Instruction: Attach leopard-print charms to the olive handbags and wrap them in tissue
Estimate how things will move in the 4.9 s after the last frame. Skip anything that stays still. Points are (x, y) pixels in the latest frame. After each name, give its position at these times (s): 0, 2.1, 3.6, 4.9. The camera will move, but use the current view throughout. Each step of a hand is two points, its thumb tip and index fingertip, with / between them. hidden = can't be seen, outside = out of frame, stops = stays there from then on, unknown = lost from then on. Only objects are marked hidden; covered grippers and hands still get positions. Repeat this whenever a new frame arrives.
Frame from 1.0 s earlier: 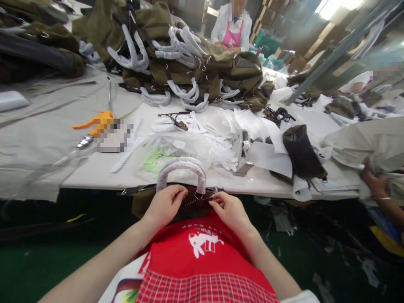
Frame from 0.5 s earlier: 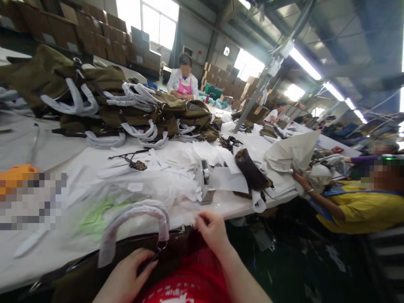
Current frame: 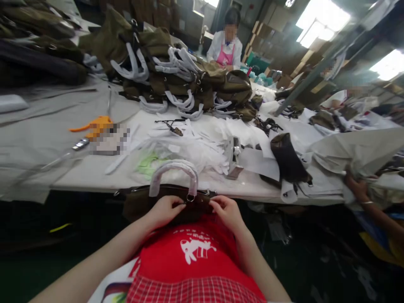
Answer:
olive handbag with wrapped handles: (165, 205) (169, 209) (152, 222) (158, 215)
leopard-print charm with cord: (189, 205) (183, 208) (170, 216) (174, 215)
white tissue sheet: (259, 162) (286, 182) (185, 242) (169, 236)
left hand: (186, 205)/(186, 208) (183, 204)/(182, 206) (178, 203)/(177, 205) (172, 206)/(177, 207)
right hand: (212, 202)/(211, 204) (300, 186)/(307, 177) (197, 228)/(196, 217) (179, 206)/(177, 203)

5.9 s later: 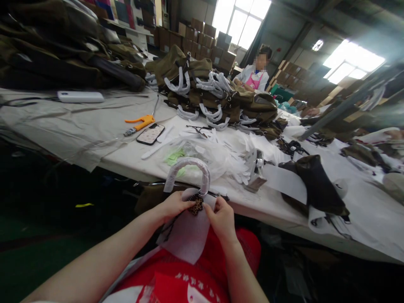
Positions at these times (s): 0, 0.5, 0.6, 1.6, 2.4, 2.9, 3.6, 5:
leopard-print charm with cord: (196, 206) (196, 206) (196, 204) (193, 205) (186, 211) (186, 209) hidden hidden
white tissue sheet: (187, 231) (188, 236) (189, 234) (188, 232) (179, 231) (179, 235) (179, 233) (181, 219)
left hand: (200, 204)/(200, 200) (198, 209)/(204, 201) (198, 205)/(203, 200) (202, 211)/(203, 198) (196, 201)/(195, 203) (193, 196)/(196, 202) (195, 199)/(199, 186) (201, 198)/(197, 206)
right hand: (203, 204)/(208, 207) (198, 196)/(201, 202) (199, 196)/(202, 203) (203, 194)/(199, 195) (198, 194)/(196, 209) (197, 195)/(197, 206) (202, 196)/(196, 206) (252, 182)/(250, 181)

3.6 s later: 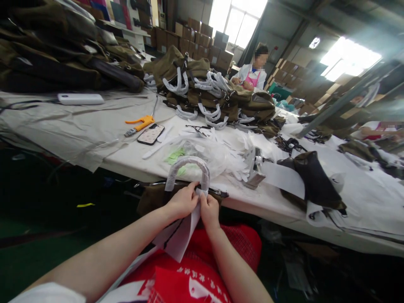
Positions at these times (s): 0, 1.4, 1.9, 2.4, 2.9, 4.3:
white tissue sheet: (182, 229) (184, 215) (186, 216) (184, 217) (187, 214) (184, 209)
piece of clear tape: hidden hidden (262, 168) (261, 182) (204, 195) hidden
left hand: (197, 196)/(200, 184) (203, 195)/(198, 203) (202, 195)/(201, 202) (202, 194)/(198, 203) (201, 195)/(197, 203) (180, 219)/(182, 203)
right hand: (203, 193)/(198, 202) (252, 178)/(249, 178) (264, 169)/(262, 173) (260, 181)/(261, 186) (203, 194)/(206, 201) (181, 209)/(184, 218)

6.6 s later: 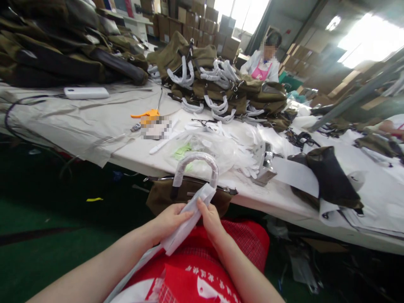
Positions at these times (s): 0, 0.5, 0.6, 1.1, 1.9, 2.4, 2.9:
white tissue sheet: (188, 219) (188, 218) (188, 217) (195, 207) (194, 213) (192, 214) (191, 215)
piece of clear tape: hidden hidden hidden (271, 164) (221, 199) (199, 207) (198, 209)
left hand: (197, 210)/(197, 215) (198, 212)/(196, 214) (198, 211)/(195, 215) (199, 209)/(197, 213) (201, 209)/(199, 212) (197, 209)/(199, 210) (199, 198)/(198, 209)
right hand: (199, 199)/(193, 208) (207, 197)/(207, 211) (235, 181)/(231, 188) (273, 165)/(271, 168) (231, 196)/(229, 201) (198, 205)/(207, 218) (198, 206)/(200, 210)

